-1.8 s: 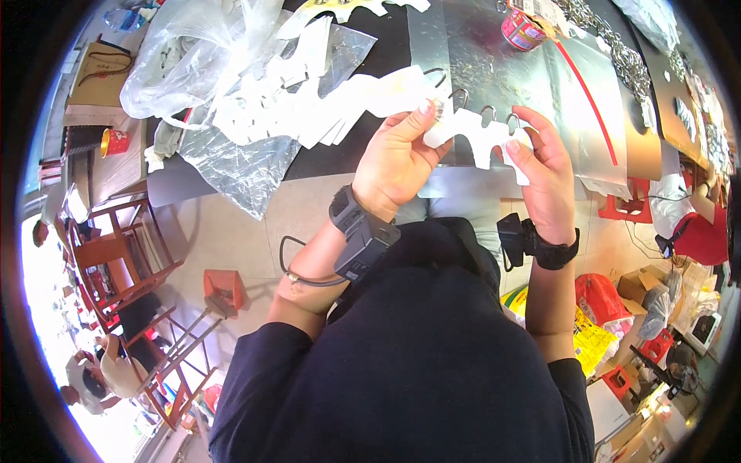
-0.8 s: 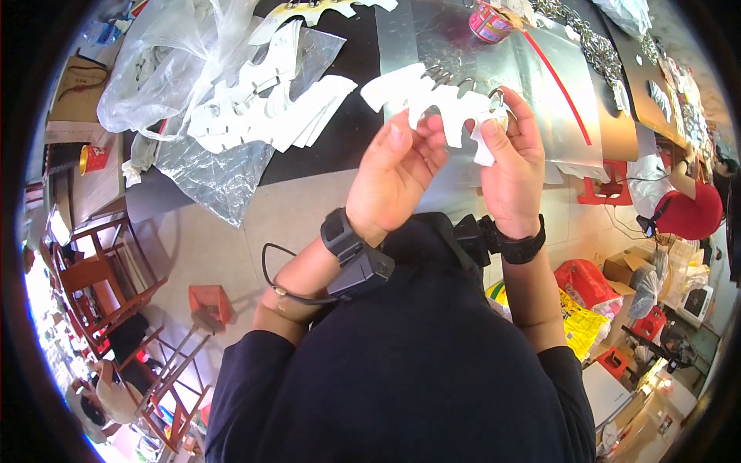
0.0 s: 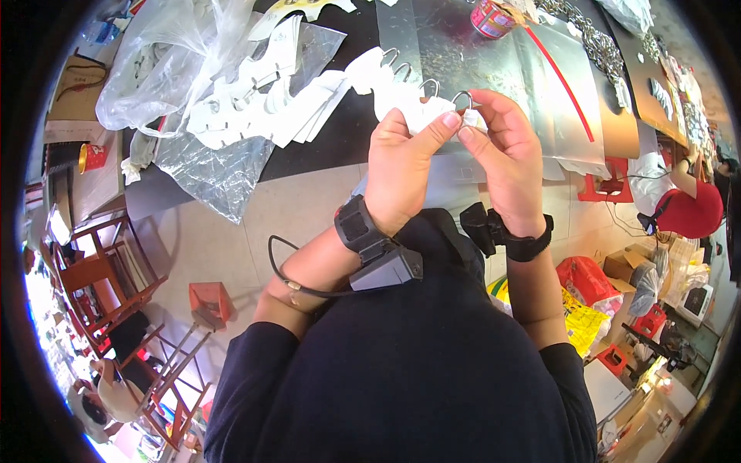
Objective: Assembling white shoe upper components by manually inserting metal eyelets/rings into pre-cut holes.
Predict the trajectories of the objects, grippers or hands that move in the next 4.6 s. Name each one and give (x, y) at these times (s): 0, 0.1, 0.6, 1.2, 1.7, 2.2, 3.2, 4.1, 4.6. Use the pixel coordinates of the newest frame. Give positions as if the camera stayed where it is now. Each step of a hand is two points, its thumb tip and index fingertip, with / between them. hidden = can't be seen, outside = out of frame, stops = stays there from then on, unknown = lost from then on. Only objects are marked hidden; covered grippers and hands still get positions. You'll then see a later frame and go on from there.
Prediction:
white shoe upper piece with metal rings: (408, 97) (408, 97) (411, 103) (416, 104) (414, 105) (412, 109) (421, 113) (433, 129) (440, 132)
left hand: (448, 118)/(442, 102) (450, 121)/(447, 105) (448, 117)/(444, 106) (447, 117)/(452, 105) (461, 134)/(450, 122) (444, 128)/(446, 114) (460, 151)/(440, 151) (421, 117)/(431, 106) (435, 143)/(438, 118)
right hand: (462, 133)/(473, 92) (466, 137)/(471, 94) (478, 128)/(477, 87) (487, 125)/(471, 87) (476, 133)/(479, 93) (476, 132)/(467, 98) (460, 128)/(460, 91) (463, 134)/(459, 97) (455, 140)/(450, 117)

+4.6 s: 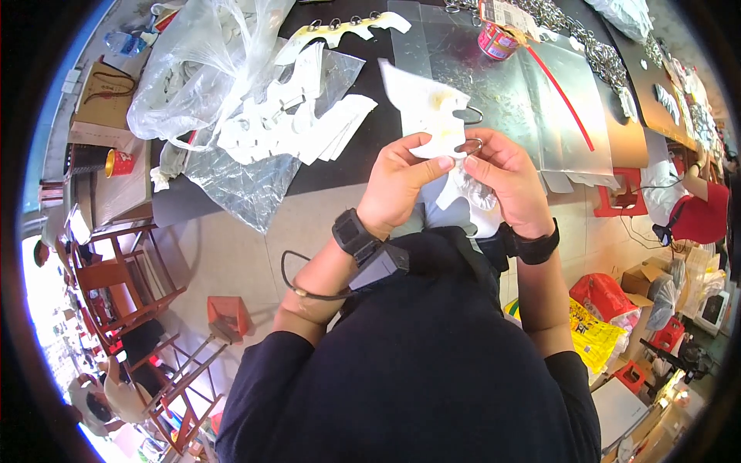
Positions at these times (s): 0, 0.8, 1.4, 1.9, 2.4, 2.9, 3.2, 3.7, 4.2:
white shoe upper piece with metal rings: (452, 150) (450, 160) (453, 171) (458, 188) (446, 197) (443, 185) (439, 178) (443, 181) (440, 167)
left hand: (447, 160)/(449, 137) (430, 125)/(443, 120) (414, 131)/(429, 124) (454, 169)/(454, 150) (447, 174)/(454, 152) (444, 170)/(452, 149) (436, 160)/(446, 142) (446, 173)/(451, 151) (444, 172)/(448, 153)
right hand: (465, 156)/(460, 136) (472, 176)/(461, 160) (477, 178)/(472, 155) (468, 160)/(462, 147) (473, 157)/(457, 151) (464, 150)/(448, 135) (465, 143)/(448, 130) (463, 154)/(446, 133) (468, 135)/(452, 120)

